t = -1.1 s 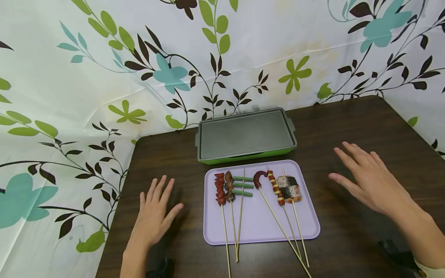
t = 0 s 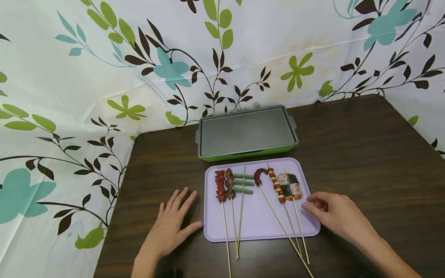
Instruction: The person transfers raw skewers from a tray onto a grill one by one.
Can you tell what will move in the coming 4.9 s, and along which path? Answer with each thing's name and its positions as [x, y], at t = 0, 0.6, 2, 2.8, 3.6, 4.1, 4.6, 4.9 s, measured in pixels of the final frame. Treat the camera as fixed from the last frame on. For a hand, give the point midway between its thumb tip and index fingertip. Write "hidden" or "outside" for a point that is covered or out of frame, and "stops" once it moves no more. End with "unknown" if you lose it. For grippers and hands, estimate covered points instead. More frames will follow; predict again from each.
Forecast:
fish skewer with dark band: [292, 192] [292, 192] [299, 187] [288, 139] [283, 128] stops
left hand: [196, 210] [202, 219] unknown
right hand: [305, 208] [296, 224] [309, 218] [297, 159] [290, 145] [290, 143] [291, 144] [296, 148]

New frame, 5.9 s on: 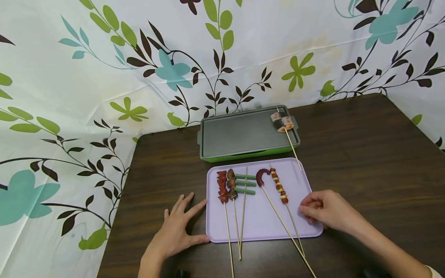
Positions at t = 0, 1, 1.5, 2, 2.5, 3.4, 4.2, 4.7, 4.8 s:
red and yellow chunk skewer: [282, 194] [284, 194] [285, 193] [286, 192] [280, 183] [275, 140] [272, 131] stops
right hand: [300, 214] [292, 226] [294, 226] [296, 225] [291, 217] [282, 166] [278, 152] stops

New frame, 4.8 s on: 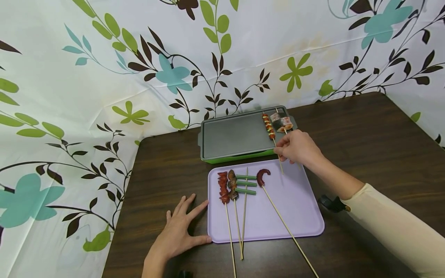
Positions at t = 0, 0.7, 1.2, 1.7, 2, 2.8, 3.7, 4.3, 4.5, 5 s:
curved octopus tentacle skewer: [261, 186] [261, 186] [261, 186] [261, 186] [261, 186] [262, 185] [262, 181] [256, 162] [256, 151] [256, 131]
right hand: [276, 151] [277, 151] [286, 161] [292, 208] [289, 222] [286, 228] [287, 226] [280, 208] [278, 194] [273, 166]

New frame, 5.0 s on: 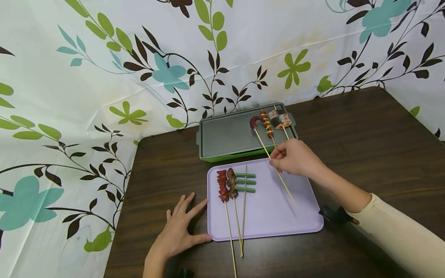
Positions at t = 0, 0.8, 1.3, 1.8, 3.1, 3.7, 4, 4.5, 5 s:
right hand: [272, 164] [263, 154] [260, 152] [259, 152] [276, 166] [279, 203] [269, 219] [248, 224] [241, 225]

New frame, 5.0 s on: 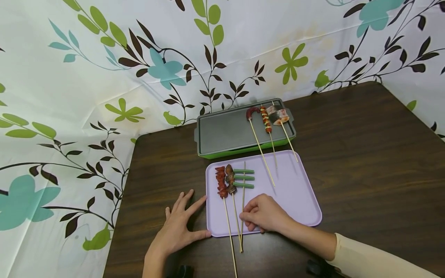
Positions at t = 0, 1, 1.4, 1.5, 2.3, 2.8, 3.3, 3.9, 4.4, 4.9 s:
green bean skewer: [244, 185] [251, 183] [245, 184] [243, 183] [241, 133] [239, 128] stops
right hand: [240, 221] [255, 220] [252, 223] [251, 221] [246, 162] [243, 149] [243, 147] [244, 149] [250, 154] [257, 178]

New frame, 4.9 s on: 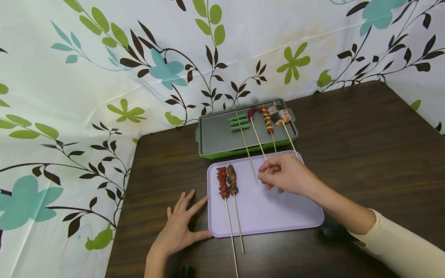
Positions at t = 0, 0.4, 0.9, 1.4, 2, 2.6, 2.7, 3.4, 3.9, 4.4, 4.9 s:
brown meat skewer: [233, 187] [233, 187] [233, 187] [234, 187] [234, 187] [235, 185] [235, 184] [227, 157] [225, 139] [224, 134] [225, 133]
right hand: [258, 178] [250, 215] [239, 226] [236, 225] [238, 226] [241, 226] [241, 225] [232, 199] [226, 172] [224, 162] [224, 158]

